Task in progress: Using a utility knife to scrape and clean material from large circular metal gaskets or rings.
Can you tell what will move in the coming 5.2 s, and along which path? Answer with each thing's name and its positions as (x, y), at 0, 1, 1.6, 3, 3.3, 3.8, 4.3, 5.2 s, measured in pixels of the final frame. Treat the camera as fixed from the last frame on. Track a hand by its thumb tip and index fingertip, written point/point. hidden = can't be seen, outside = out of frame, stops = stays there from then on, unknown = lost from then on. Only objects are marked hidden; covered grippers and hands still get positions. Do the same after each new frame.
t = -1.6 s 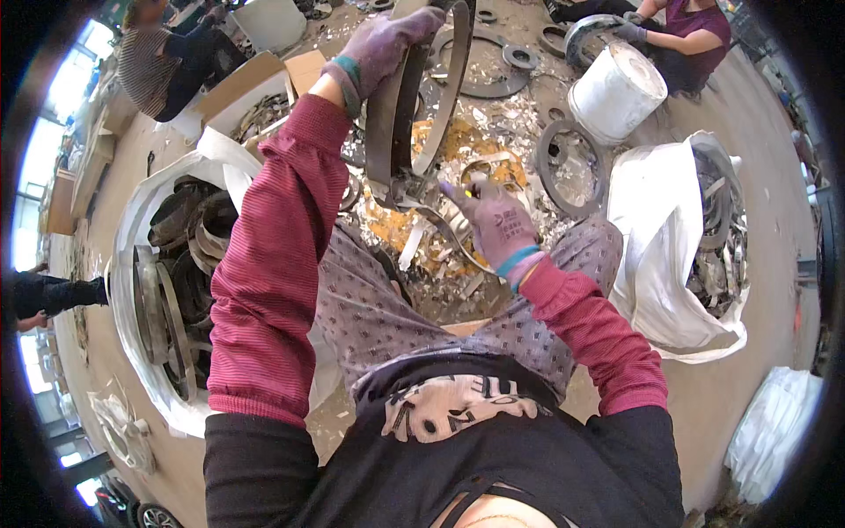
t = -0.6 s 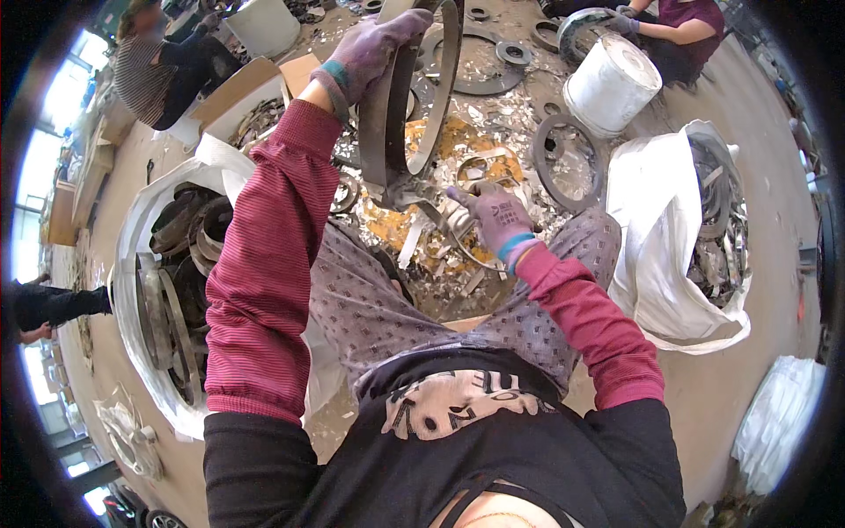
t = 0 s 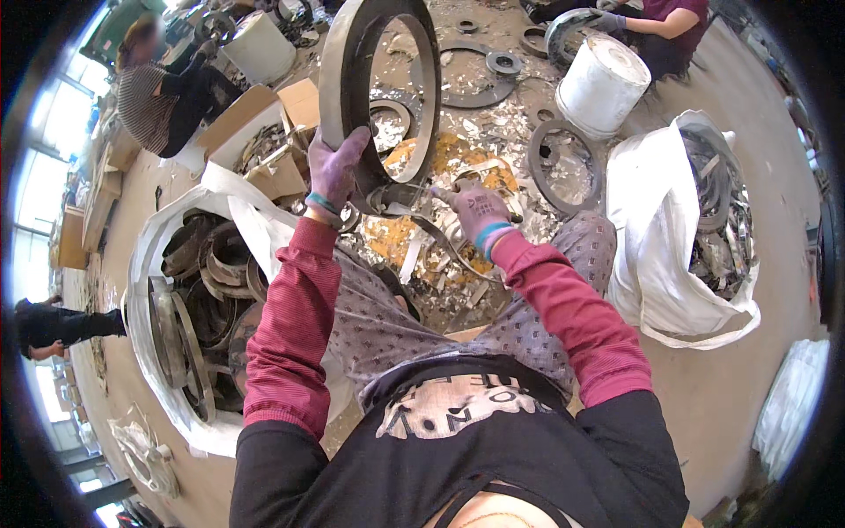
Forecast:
large dark metal ring: (383, 99) (410, 103) (401, 102) (404, 105) (401, 105) (401, 101) (389, 106) (413, 102)
yellow and black utility knife: (442, 195) (442, 203) (453, 185) (451, 186) (444, 185) (448, 186) (450, 186) (460, 166)
left hand: (365, 132)/(359, 116) (406, 55)/(403, 69) (390, 37)/(393, 50) (406, 41)/(401, 47) (403, 37)/(402, 44) (384, 128)/(359, 88) (370, 100)/(368, 86) (412, 68)/(403, 66)
right hand: (470, 203)/(436, 190) (461, 220)/(434, 199) (477, 202)/(445, 176) (477, 190)/(440, 168) (477, 196)/(440, 171) (471, 196)/(445, 178) (470, 202)/(439, 181) (483, 192)/(452, 161)

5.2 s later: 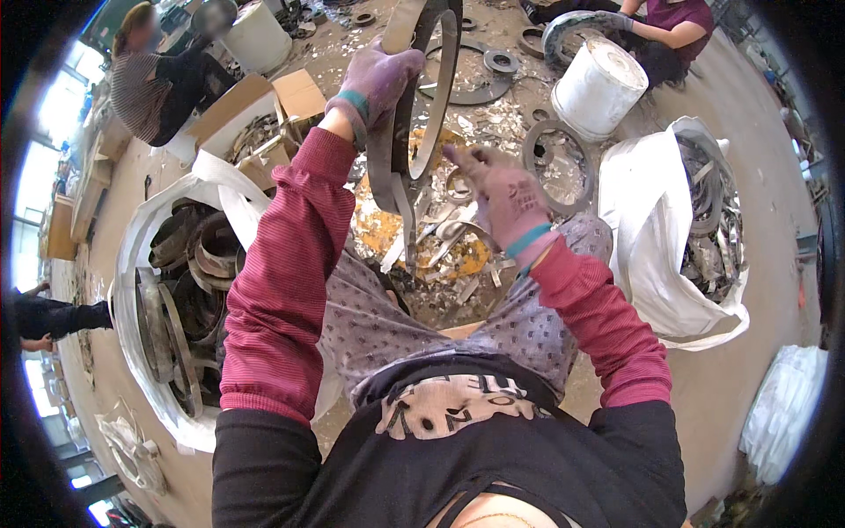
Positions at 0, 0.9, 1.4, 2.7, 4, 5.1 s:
large dark metal ring: (415, 95) (413, 97) (411, 98) (412, 100) (402, 97) (368, 111)
yellow and black utility knife: (459, 161) (454, 183) (448, 188) (442, 190) (510, 230) (478, 199)
left hand: (416, 61)/(406, 58) (415, 60)/(407, 56) (416, 62)/(407, 57) (410, 64)/(406, 60) (353, 72)/(356, 68) (308, 92)/(325, 90)
right hand: (482, 188)/(451, 156) (482, 199)/(450, 175) (473, 213)/(442, 186) (454, 199)/(444, 188) (502, 238)/(504, 208) (463, 213)/(447, 197)

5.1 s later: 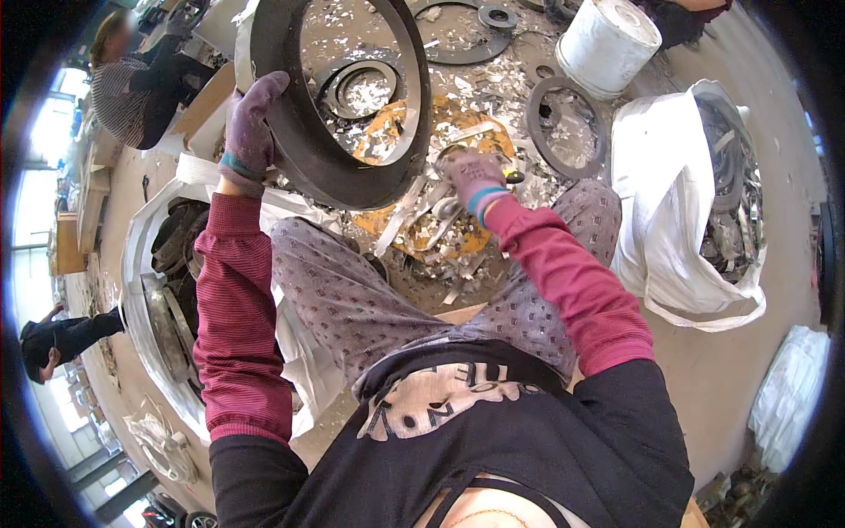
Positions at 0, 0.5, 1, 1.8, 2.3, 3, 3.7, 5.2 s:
large dark metal ring: (341, 90) (354, 89) (374, 81) (374, 81) (369, 78) (474, 47) (148, 211) (185, 311)
yellow and black utility knife: (478, 172) (470, 173) (454, 183) (459, 182) (452, 174) (562, 98) (582, 192) (602, 202)
left hand: (268, 82)/(289, 74) (301, 69)/(315, 61) (339, 65)/(343, 55) (327, 61)/(336, 56) (350, 56)/(356, 45) (460, 137)/(421, 45) (93, 344)/(90, 316) (391, 307)/(383, 302)
right hand: (462, 188)/(443, 171) (452, 193)/(441, 177) (453, 207)/(436, 185) (456, 197)/(446, 178) (461, 182)/(452, 165) (571, 84)/(577, 54) (579, 161)/(571, 131) (596, 180)/(591, 154)

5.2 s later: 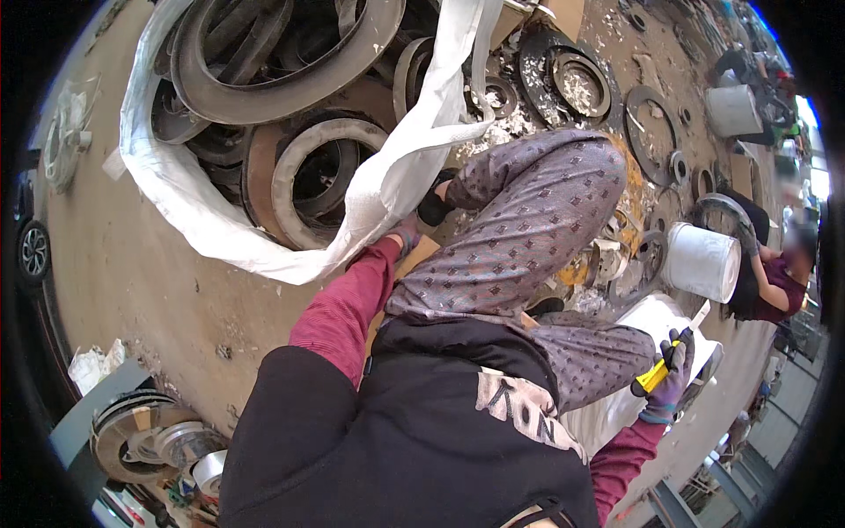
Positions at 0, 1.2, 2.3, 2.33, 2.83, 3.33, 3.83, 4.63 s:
yellow and black utility knife: (669, 356) (666, 380) (632, 354) (634, 358) (670, 315) (665, 295) (668, 296) (657, 305)
bunch of curled metal strips: (601, 252) (601, 252) (601, 252) (601, 252) (601, 252) (614, 257) (616, 255) (610, 5)
left hand: (421, 226)/(416, 213) (430, 253)/(423, 244) (455, 163)/(451, 155) (456, 155)/(452, 146) (631, 177)/(638, 165) (568, 245)/(607, 225) (597, 235)/(599, 222) outside
right hand: (683, 348)/(687, 332) (675, 345)/(679, 332) (650, 349)/(656, 336) (651, 346)/(655, 332) (681, 313)/(683, 297) (675, 290)/(680, 283) (676, 289)/(679, 281) (666, 301)/(669, 293)

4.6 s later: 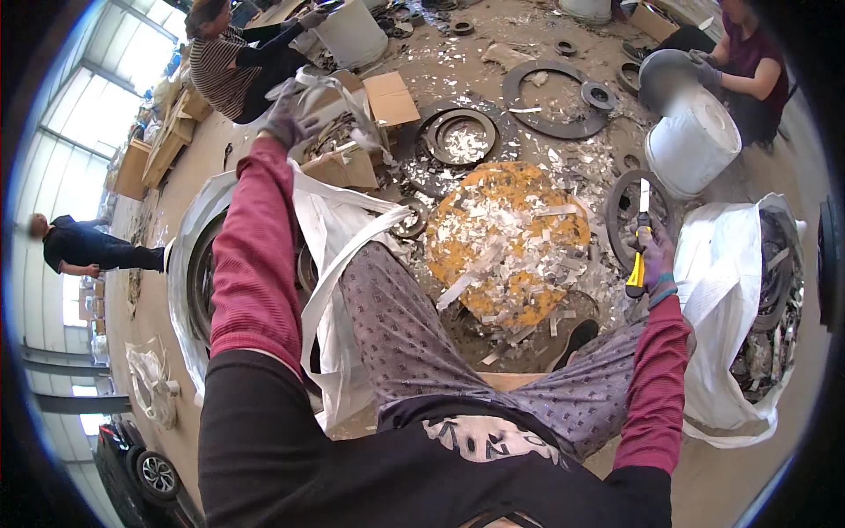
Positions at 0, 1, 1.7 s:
yellow and black utility knife: (640, 242) (631, 235) (621, 210)
bunch of curled metal strips: (333, 108) (345, 145) hidden
flat pale scrap strip: (456, 289) (456, 289) (498, 228)
left hand: (289, 83)/(303, 100) (398, 193)/(395, 186) (453, 247)/(452, 240)
right hand: (643, 229)/(643, 217) (630, 222)/(638, 206) (616, 198)/(622, 179)

